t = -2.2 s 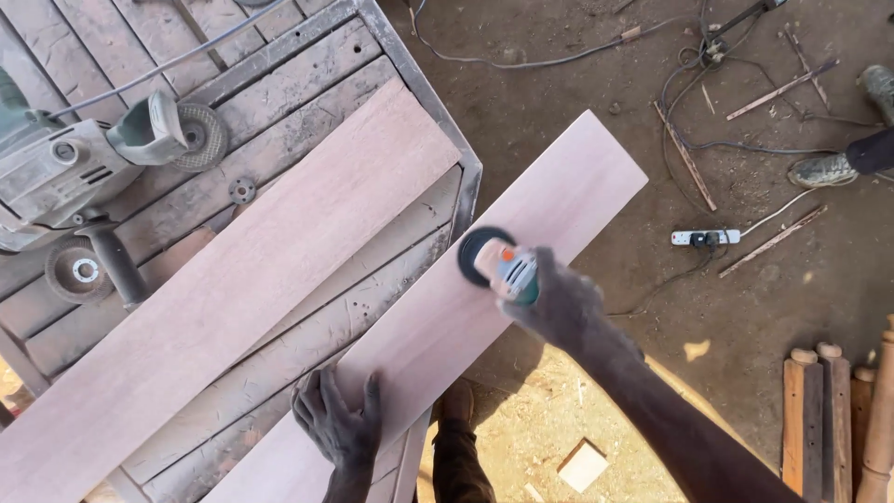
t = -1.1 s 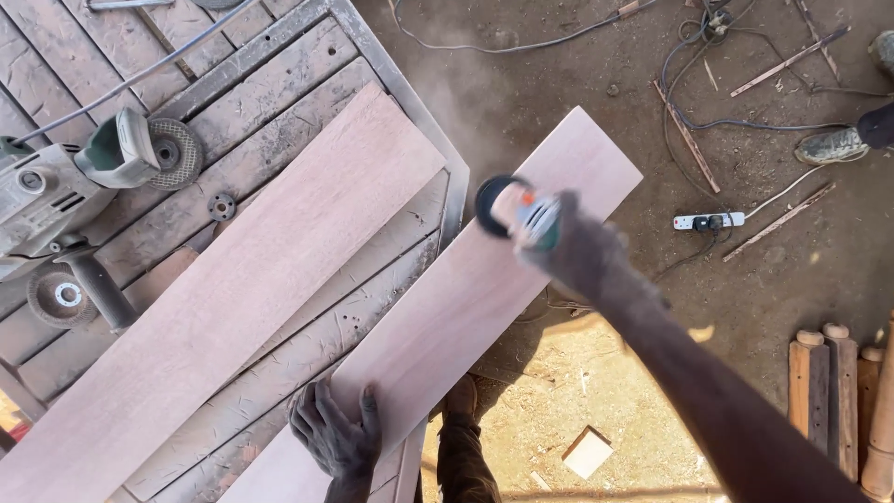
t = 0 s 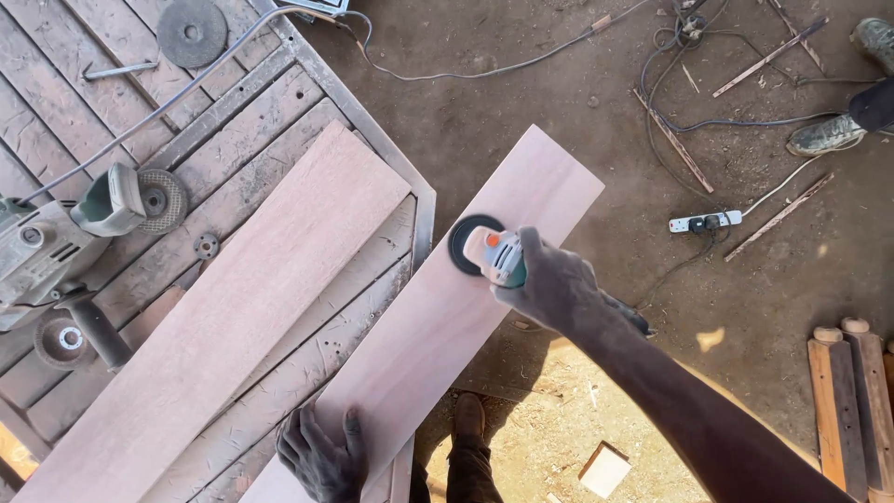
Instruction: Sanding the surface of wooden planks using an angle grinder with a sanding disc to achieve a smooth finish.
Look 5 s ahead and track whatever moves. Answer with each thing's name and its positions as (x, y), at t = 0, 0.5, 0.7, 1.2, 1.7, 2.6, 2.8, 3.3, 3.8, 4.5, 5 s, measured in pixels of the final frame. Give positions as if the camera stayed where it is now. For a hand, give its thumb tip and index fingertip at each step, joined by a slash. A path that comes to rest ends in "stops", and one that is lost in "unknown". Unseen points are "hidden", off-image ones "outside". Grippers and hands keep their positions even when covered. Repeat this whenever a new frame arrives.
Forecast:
small angle grinder with black sanding disc: (514, 265) (542, 274) (539, 289) (567, 287) (614, 188) (479, 308) (409, 395) outside (461, 316) (432, 323) (376, 468)
long pale wooden plank: (342, 422) (340, 433) (340, 427) (343, 427) (347, 422) (320, 473) (320, 478) (305, 487) (325, 468) (329, 459) (330, 456)
left hand: (353, 409)/(308, 402) (354, 408)/(310, 400) (353, 409)/(309, 400) (355, 409)/(311, 400) (356, 407)/(311, 397) (340, 440)/(277, 442) outside outside outside stops
right hand: (499, 275)/(524, 236) (523, 293)/(555, 248) (521, 310)/(550, 265) (542, 307)/(578, 268) (572, 220)/(620, 181) (456, 334)/(487, 289) (393, 422)/(420, 374) outside (426, 340)/(475, 301) (408, 349)/(448, 308) (365, 489)/(386, 441)

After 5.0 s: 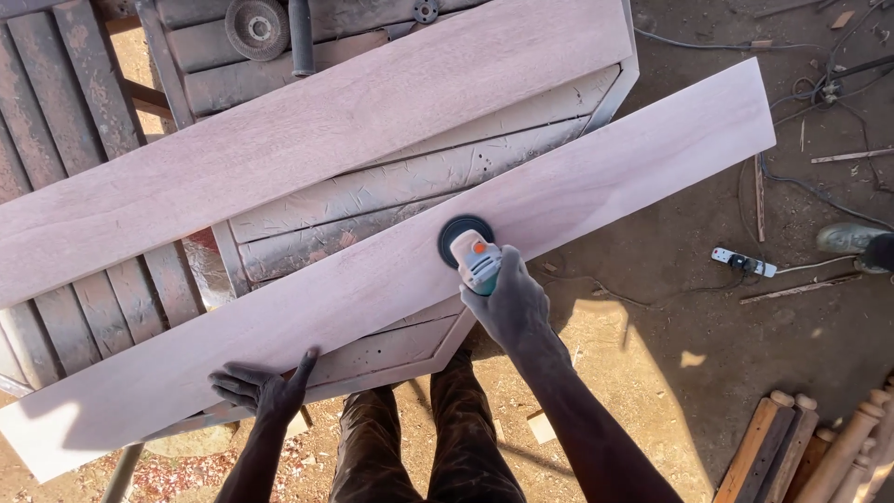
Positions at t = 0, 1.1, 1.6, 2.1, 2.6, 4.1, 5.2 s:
small angle grinder with black sanding disc: (485, 275) (638, 242) (481, 314) (302, 393) (166, 443) (108, 431) (46, 423)
long pale wooden plank: (395, 274) (389, 284) (377, 286) (320, 312) (245, 354) (146, 387) (258, 327)
left hand: (316, 355)/(222, 373) (317, 355)/(221, 371) (315, 356)/(222, 371) (118, 425)/(48, 461) (50, 464)/(68, 460) (49, 468)/(62, 453) (61, 460)/(64, 455)
right hand: (466, 288)/(505, 257) (598, 243)/(648, 233) (451, 324)/(496, 295) (275, 405)/(315, 368) (149, 463)/(173, 418) (90, 458)/(119, 405) (47, 440)/(50, 407)

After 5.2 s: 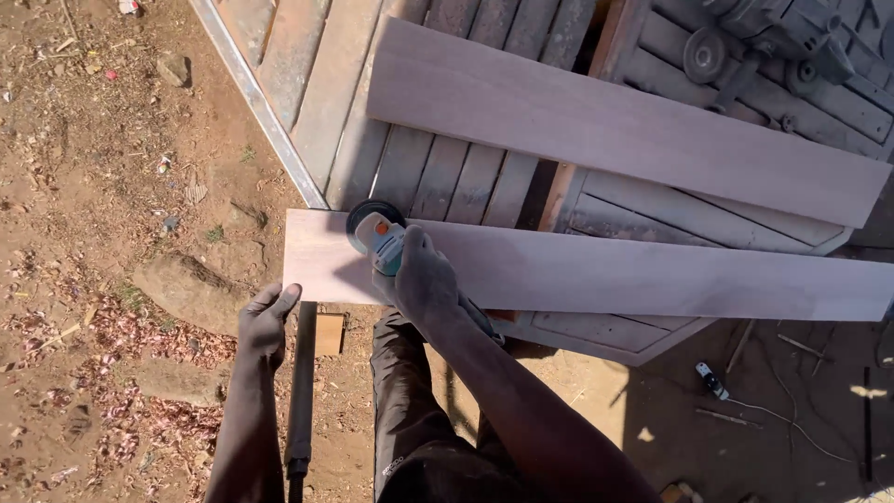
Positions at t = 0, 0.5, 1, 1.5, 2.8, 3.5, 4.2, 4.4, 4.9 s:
small angle grinder with black sanding disc: (393, 257) (627, 282) (810, 316) (684, 316) outside (804, 501) (802, 432) (785, 402) (739, 326)
long pale wooden plank: (594, 274) (612, 277) (640, 278) (647, 285) (652, 278) (720, 272) (681, 288) (707, 296) (654, 283)
left hand: (297, 289)/(290, 284) (417, 266)/(340, 249) (543, 270)/(448, 244) (527, 274)/(430, 244) (617, 314)/(572, 247) (671, 283)/(662, 268) (661, 283)/(671, 255) (677, 322)/(690, 277) (602, 328)/(630, 262)
right hand: (382, 273)/(407, 246) (604, 287)/(642, 278) (789, 305)/(815, 316) (669, 315)/(693, 318) outside (795, 476)/(783, 469) (794, 416)/(792, 421) (778, 388)/(781, 393) (719, 328)/(747, 324)

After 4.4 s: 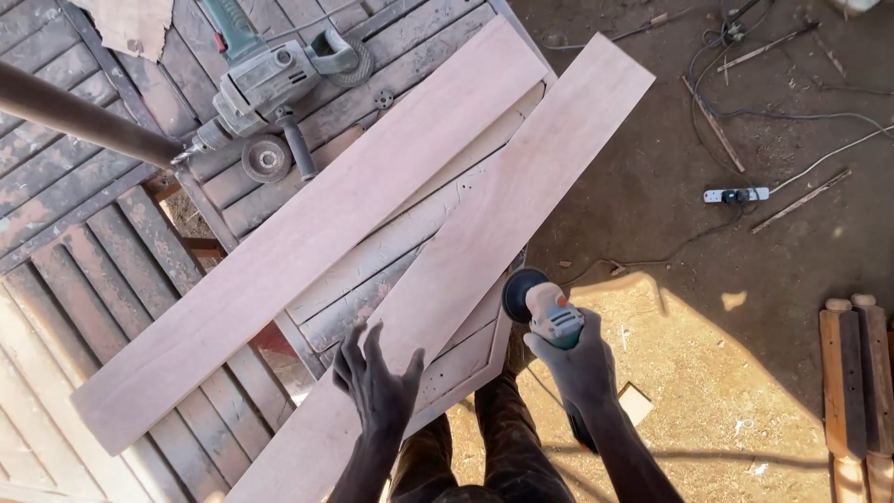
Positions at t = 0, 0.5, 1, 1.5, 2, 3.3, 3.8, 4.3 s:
small angle grinder with black sanding disc: (563, 331) (505, 276) (600, 172) (579, 162) (539, 222) (633, 89) (656, 48) (618, 134)
long pale wooden plank: (426, 307) (447, 288) (460, 289) (468, 284) (468, 279) hidden hidden (454, 287)
left hand: (424, 353)/(379, 326) (442, 366)/(390, 313) (453, 360)/(387, 324) stops
right hand: (529, 338)/(567, 315) (488, 299)/(512, 266) (578, 186)/(613, 166) (561, 180)/(584, 151) (530, 237)/(545, 207) (612, 109)/(637, 85) (630, 67)/(664, 49) (600, 153)/(625, 120)

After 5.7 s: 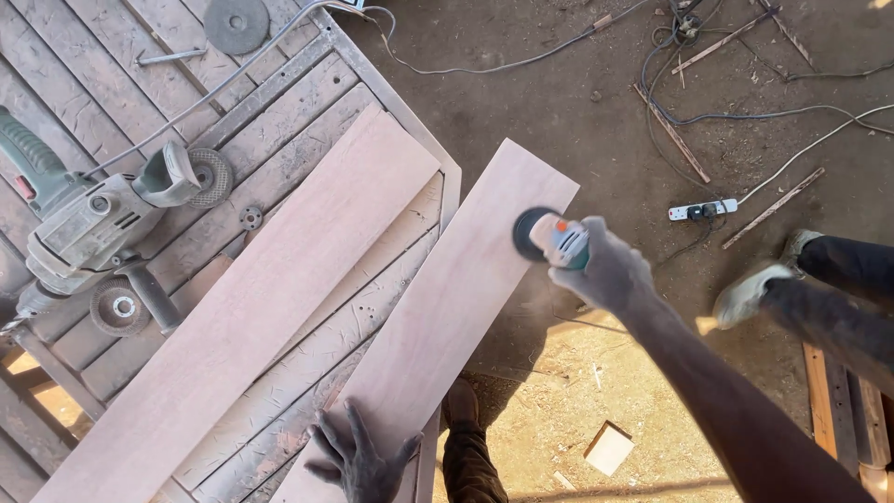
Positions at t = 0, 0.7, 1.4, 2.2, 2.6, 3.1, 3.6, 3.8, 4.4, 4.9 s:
small angle grinder with black sanding disc: (571, 250) (550, 251) (453, 306) (477, 305) (506, 281) (436, 328) (409, 388) (452, 314) (471, 307) (484, 364)
long pale wooden plank: (373, 418) (379, 410) (361, 425) (361, 433) (356, 446) (355, 445) (355, 436) (356, 433) (360, 429) (350, 446)
left hand: (420, 435)/(344, 400) (424, 434)/(346, 397) (425, 432)/(348, 397) (424, 432)/(349, 397) (421, 431)/(349, 397) (397, 461)/(292, 473) stops
right hand: (555, 276)/(580, 232) (536, 278)/(554, 235) (442, 326)/(462, 291) (463, 325)/(490, 287) (482, 309)/(516, 274) (425, 349)/(449, 307) (403, 405)/(418, 364) (435, 342)/(462, 300) (451, 334)/(481, 297) (473, 382)/(499, 341)

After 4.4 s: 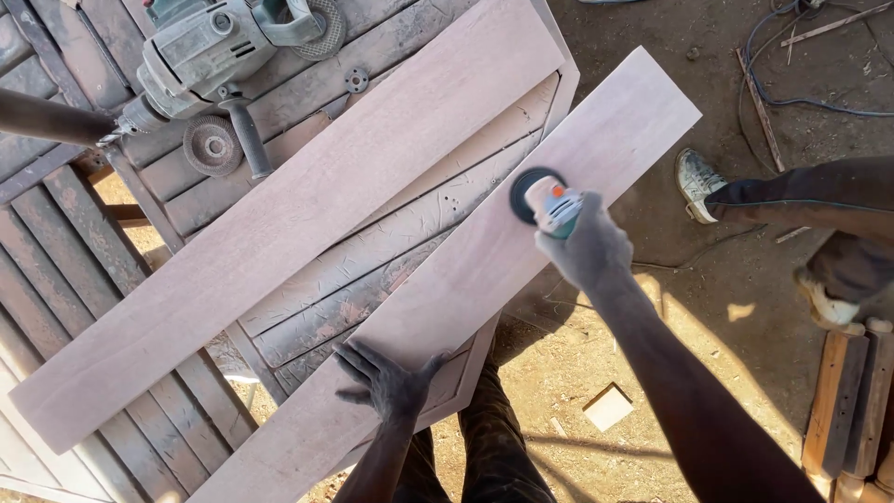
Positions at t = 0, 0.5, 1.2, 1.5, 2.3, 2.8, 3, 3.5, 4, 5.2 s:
small angle grinder with black sanding disc: (564, 217) (560, 277) (569, 272) (673, 184) (677, 171) (524, 303) (469, 358) (579, 272) (484, 349) (454, 297)
long pale wooden plank: (416, 320) (406, 332) (414, 325) (415, 326) (413, 328) (405, 341) (392, 357) (376, 375) (377, 371) (364, 379)
left hand: (448, 356)/(347, 345) (447, 357)/(345, 347) (448, 356)/(345, 346) (448, 357)/(345, 347) (448, 356)/(345, 346) (430, 370)/(346, 354) (377, 409)/(292, 428) (369, 420)/(283, 438) stops
right hand: (538, 240)/(576, 210) (546, 292)/(581, 258) (554, 286)/(586, 256) (639, 206)/(689, 179) (641, 198)/(689, 170) (507, 325)/(538, 287) (461, 377)/(480, 336) (541, 289)/(589, 262) (472, 364)/(504, 329) (443, 319)/(468, 287)

